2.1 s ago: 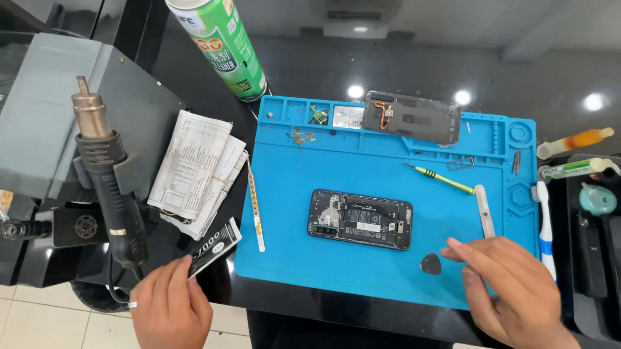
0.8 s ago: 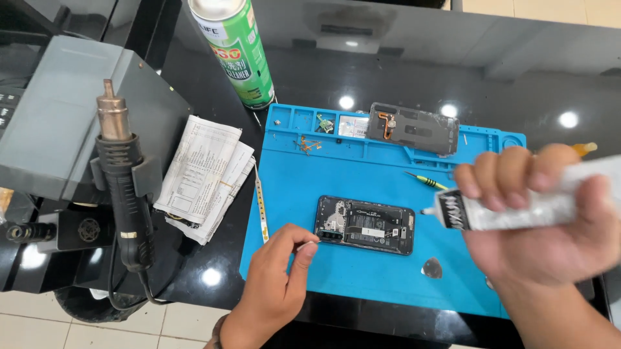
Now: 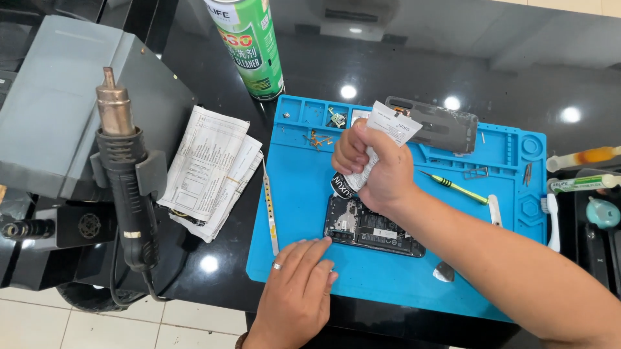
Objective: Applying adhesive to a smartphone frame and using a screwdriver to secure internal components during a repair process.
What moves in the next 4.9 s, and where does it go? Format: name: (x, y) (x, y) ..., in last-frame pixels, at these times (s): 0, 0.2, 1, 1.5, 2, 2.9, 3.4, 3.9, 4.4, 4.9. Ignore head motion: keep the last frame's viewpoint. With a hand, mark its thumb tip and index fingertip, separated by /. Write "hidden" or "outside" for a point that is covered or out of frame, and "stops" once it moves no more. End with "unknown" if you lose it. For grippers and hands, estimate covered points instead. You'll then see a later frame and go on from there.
white and black adhesive tube: (374, 147) (368, 150) (368, 151) (373, 151) (382, 152) (399, 154) (410, 157) (420, 159) (431, 162) (442, 165)
right hand: (355, 128)/(365, 153) (345, 132)/(361, 156) (345, 132)/(361, 156) (350, 133)/(368, 157) (360, 133)/(374, 158) (378, 137)/(392, 161) (389, 140)/(404, 164) (401, 143)/(414, 167) (413, 145)/(424, 169) (423, 146)/(435, 171)

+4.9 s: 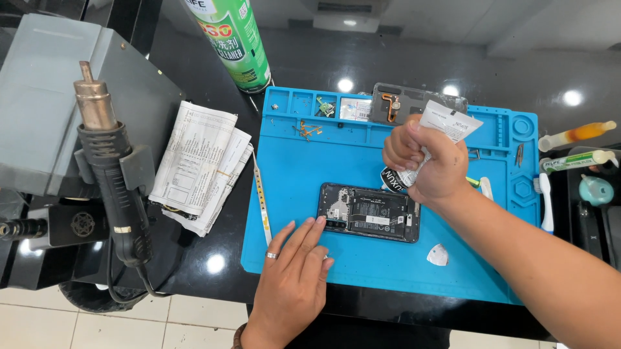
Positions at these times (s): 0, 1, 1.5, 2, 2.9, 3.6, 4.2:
white and black adhesive tube: (427, 146) (455, 151) (468, 153) (471, 155) (481, 161) (486, 171) (483, 183)
right hand: (408, 128)/(422, 154) (437, 132)/(448, 155) (450, 134)/(461, 159) (453, 136)/(462, 161) (466, 141)/(474, 164) (470, 156)/(478, 177) (468, 167)/(476, 189)

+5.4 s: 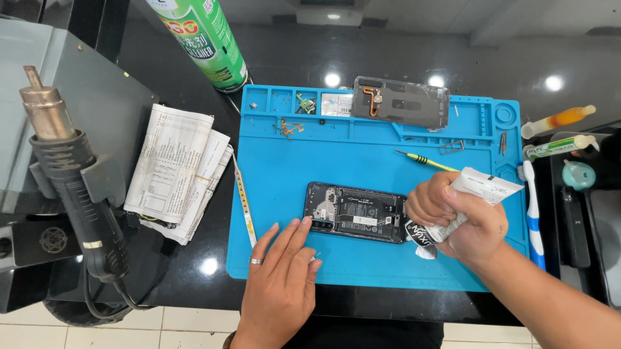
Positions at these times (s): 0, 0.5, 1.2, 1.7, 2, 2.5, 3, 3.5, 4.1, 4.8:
white and black adhesive tube: (459, 207) (448, 208) (427, 204) (407, 201) (392, 197) (376, 195) (354, 192) (331, 190) (312, 190) (310, 174)
left hand: (319, 262)/(315, 258) (313, 261)/(309, 258) (310, 262)/(307, 259) (307, 261)/(306, 258) (306, 262)/(304, 258) (302, 261)/(302, 257) (299, 261)/(300, 257) stops
right hand: (444, 197)/(457, 213) (433, 196)/(443, 213) (410, 191)/(418, 211) (389, 189)/(399, 207) (376, 187)/(388, 207) (356, 186)/(370, 203) (332, 184)/(349, 202) (308, 184)/(327, 202) (285, 186)/(303, 202) (287, 168)/(302, 182)

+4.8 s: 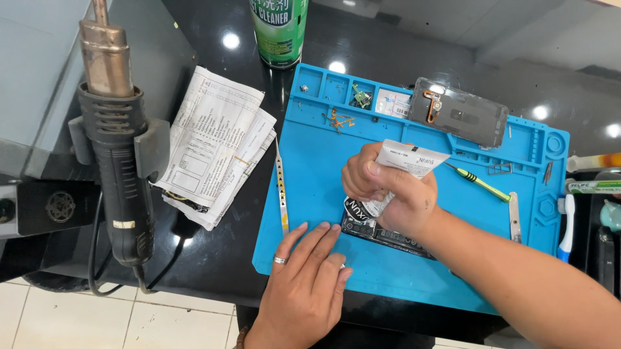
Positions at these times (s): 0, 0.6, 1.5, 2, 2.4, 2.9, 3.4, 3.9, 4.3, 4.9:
white and black adhesive tube: (391, 180) (400, 164) (413, 143) (429, 145) (505, 158) (541, 255) (499, 274) stops
small white tube cap: hidden hidden hidden hidden (346, 271) (383, 270) (399, 278) stops
left hand: (349, 271)/(343, 262) (349, 270)/(342, 263) (350, 270)/(343, 263) (351, 270)/(344, 264) (351, 275)/(346, 268) (375, 271)/(387, 256) (396, 277)/(396, 270) (398, 282)/(398, 271) (397, 280)/(397, 273) (396, 280)/(394, 275)
right hand: (369, 170)/(377, 187) (375, 150)/(385, 172) (390, 127)/(400, 152) (408, 129)/(416, 154) (509, 135)/(484, 159) (583, 250)/(494, 221) (488, 277)/(454, 243) stops

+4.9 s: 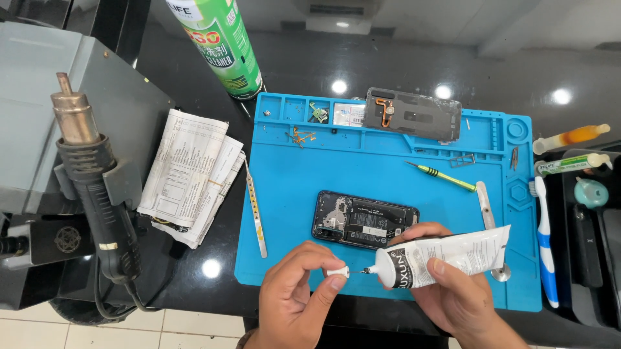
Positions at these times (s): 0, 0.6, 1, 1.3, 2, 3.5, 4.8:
white and black adhesive tube: (441, 258) (443, 262) (431, 287) (414, 278) (265, 202) (254, 192) (254, 192)
small white tube cap: (339, 272) (338, 272) (336, 286) (331, 294) hidden (248, 258) (248, 258)
green precision screwdriver: (443, 175) (443, 175) (443, 175) (443, 175) (443, 175) (454, 202) hidden
left hand: (341, 272)/(341, 267) (340, 271)/(340, 267) (337, 274)/(332, 294) (335, 297)/(333, 291) (264, 239)/(247, 226) (406, 295)/(387, 236) (404, 292)/(384, 234)
right hand: (429, 263)/(405, 236) (429, 268)/(407, 237) (396, 286)/(387, 258) (381, 282)/(373, 259) (461, 191)/(471, 177) (431, 209)/(443, 191) (449, 233)/(440, 226)

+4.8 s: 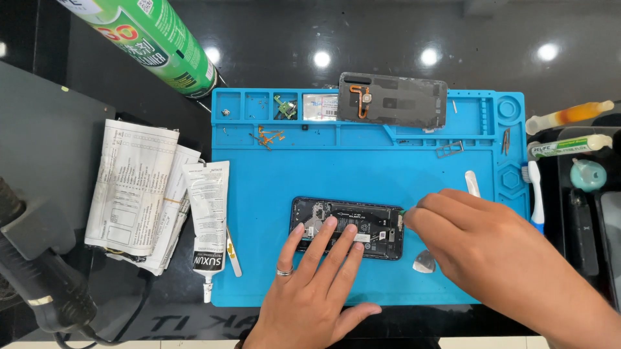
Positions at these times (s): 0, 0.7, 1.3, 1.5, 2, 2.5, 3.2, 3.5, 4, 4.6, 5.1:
left hand: (385, 310)/(362, 246) (379, 308)/(359, 249) (377, 299)/(362, 256) (382, 252)/(390, 217) (404, 223)/(409, 222) (417, 224)/(430, 220) (413, 224)/(419, 220) (428, 235)/(403, 215) (416, 217)/(395, 213) (415, 221)/(405, 215) (416, 218)/(407, 217)
right hand: (433, 239)/(423, 234) (402, 229)/(459, 243) (408, 224)/(469, 238) (424, 219)/(444, 232) (448, 216)/(433, 225) (427, 214)/(446, 222) (446, 219)/(424, 219) (406, 218)/(440, 221) (453, 218)/(427, 228) (458, 215)/(432, 219) (453, 208)/(440, 219)

